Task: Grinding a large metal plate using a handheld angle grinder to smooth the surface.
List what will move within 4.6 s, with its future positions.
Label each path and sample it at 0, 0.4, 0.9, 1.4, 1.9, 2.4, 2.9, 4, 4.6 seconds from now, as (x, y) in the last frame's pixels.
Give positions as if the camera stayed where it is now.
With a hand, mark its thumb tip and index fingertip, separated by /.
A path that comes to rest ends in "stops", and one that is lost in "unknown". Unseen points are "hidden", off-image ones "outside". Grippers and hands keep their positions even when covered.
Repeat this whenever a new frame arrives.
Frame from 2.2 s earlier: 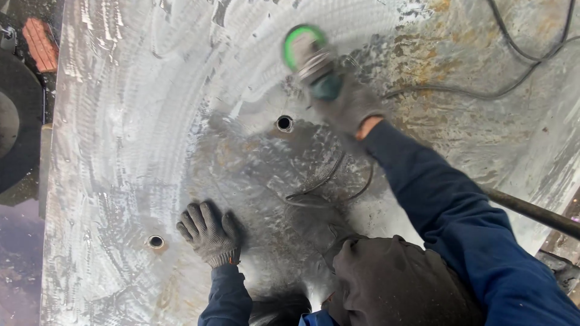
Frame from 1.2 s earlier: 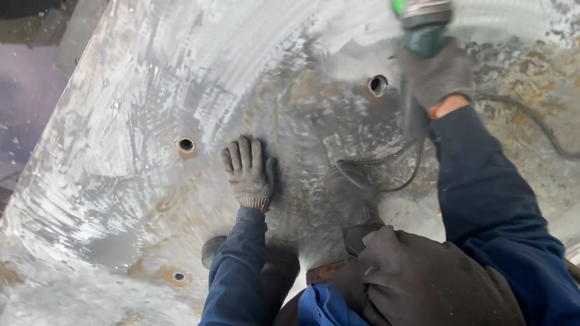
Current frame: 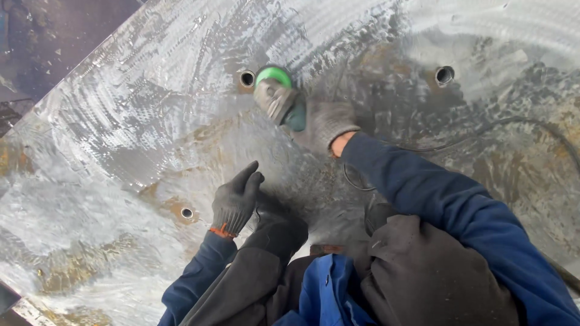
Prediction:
angle grinder with green disc: (286, 107) (439, 22) (283, 64) (303, 69) (303, 68) (308, 44) (289, 56) (267, 120) (278, 122)
left hand: (256, 178)/(255, 166) (243, 188)/(243, 178) (253, 186)/(248, 175) (255, 186)/(246, 175) (257, 186)/(248, 176) (260, 187)/(251, 177) (262, 190)/(258, 188) (281, 198)/(278, 188) (278, 198)/(275, 189)
right hand: (300, 129)/(321, 108) (403, 55)/(421, 48) (292, 88)/(317, 61) (308, 97)/(328, 59) (308, 98)/(326, 54) (303, 89)/(329, 57) (295, 89)/(313, 41) (267, 152)/(284, 132) (280, 157)/(296, 129)

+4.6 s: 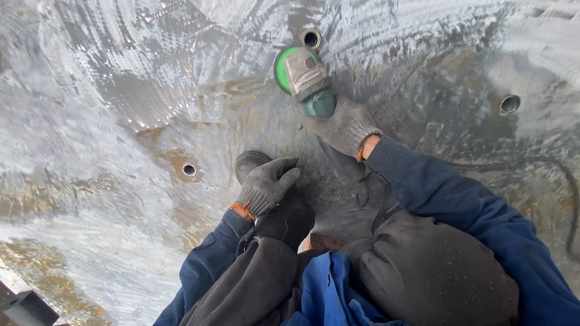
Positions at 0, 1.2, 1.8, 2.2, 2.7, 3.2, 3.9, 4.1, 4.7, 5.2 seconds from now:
angle grinder with green disc: (314, 92) (326, 124) (328, 118) (444, 39) (381, 98) (366, 124) (392, 115) (440, 102) (423, 95) (435, 105)
right hand: (308, 130)/(329, 107) (329, 151)/(350, 123) (331, 136)/(360, 110) (410, 76)/(449, 48) (374, 128)/(409, 100) (369, 149)/(399, 129) (398, 135)/(426, 123) (434, 121)/(471, 109) (415, 117)/(445, 105) (423, 130)/(467, 103)

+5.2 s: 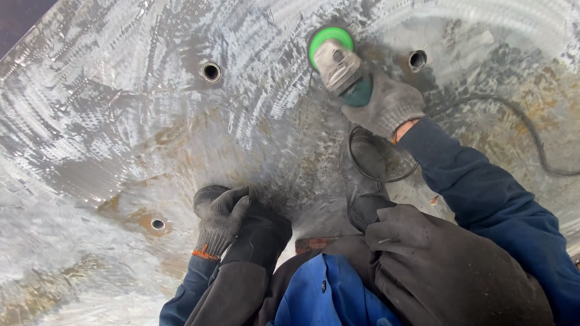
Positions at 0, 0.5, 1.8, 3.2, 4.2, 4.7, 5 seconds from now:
angle grinder with green disc: (349, 81) (383, 64) (380, 92) (381, 60) (298, 92) (339, 40) (289, 123)
right hand: (348, 109)/(376, 68) (370, 96)/(404, 62) (373, 112)/(403, 94) (368, 83)/(392, 68) (308, 120)/(329, 93) (327, 77)/(358, 37) (301, 143)/(318, 107)

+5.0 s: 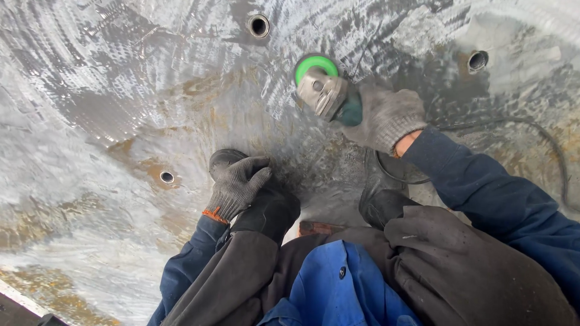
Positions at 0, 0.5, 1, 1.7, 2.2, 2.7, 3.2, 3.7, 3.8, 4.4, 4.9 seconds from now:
angle grinder with green disc: (337, 103) (322, 106) (381, 46) (345, 78) (467, 36) (353, 54) (327, 55) (293, 96) (316, 80) (299, 62) (283, 115)
left hand: (269, 171)/(268, 160) (271, 171)/(269, 161) (272, 172)/(269, 161) (274, 171)/(271, 161) (275, 171)/(272, 159) (273, 172)/(270, 163) (272, 172)/(270, 162) (273, 178)/(272, 163) (273, 178)/(272, 164) (275, 181)/(274, 168) (278, 184)/(277, 172)
right hand: (345, 127)/(371, 95) (333, 135)/(351, 104) (366, 79)/(402, 52) (337, 110)/(365, 87) (435, 66)/(467, 51) (348, 87)/(384, 46) (320, 91)/(351, 57) (297, 124)/(323, 87) (309, 112)/(340, 79) (297, 98)/(318, 56) (292, 136)/(309, 99)

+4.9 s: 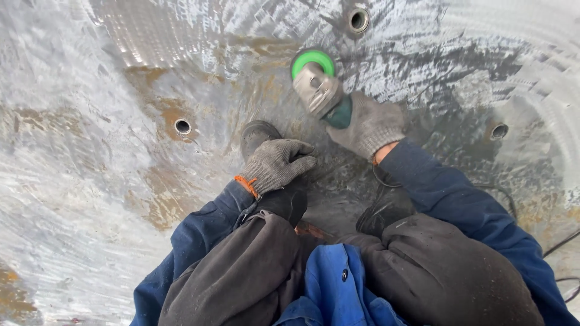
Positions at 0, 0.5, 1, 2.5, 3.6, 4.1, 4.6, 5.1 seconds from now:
angle grinder with green disc: (329, 104) (311, 92) (328, 35) (287, 103) (301, 83) (316, 31) (264, 92) (243, 160)
left hand: (314, 164)/(311, 153) (314, 162)/(311, 152) (312, 159)/(308, 152) (315, 168)/(309, 163) (208, 213)/(201, 199) (233, 197)/(222, 172) (273, 121)/(280, 130) (271, 154)/(274, 153)
right hand: (332, 126)/(357, 99) (316, 117)/(333, 96) (327, 63)/(338, 44) (294, 127)/(312, 95) (322, 94)/(336, 86) (312, 68)/(335, 40) (274, 114)/(287, 93) (263, 153)/(266, 144)

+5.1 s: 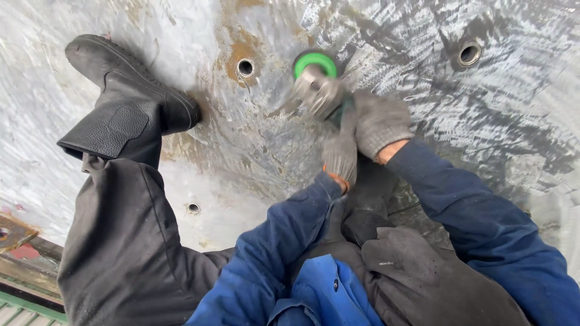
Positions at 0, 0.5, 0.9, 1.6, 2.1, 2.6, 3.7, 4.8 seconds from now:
angle grinder with green disc: (330, 101) (328, 109) (426, 23) (368, 68) (409, 28) (390, 33) (392, 41) (437, 29)
left hand: (360, 115)/(355, 114) (345, 120)/(355, 118) (416, 65)/(418, 51) (382, 89)/(382, 106) (405, 57)/(399, 69) (386, 65)/(384, 54) (395, 59)/(382, 75) (438, 53)/(428, 58)
right hand: (356, 109)/(364, 102) (361, 108)/(369, 115) (410, 59)/(438, 51) (380, 89)/(393, 93) (399, 66)/(422, 51) (392, 67)/(398, 58) (394, 75)/(408, 72) (428, 64)/(454, 48)

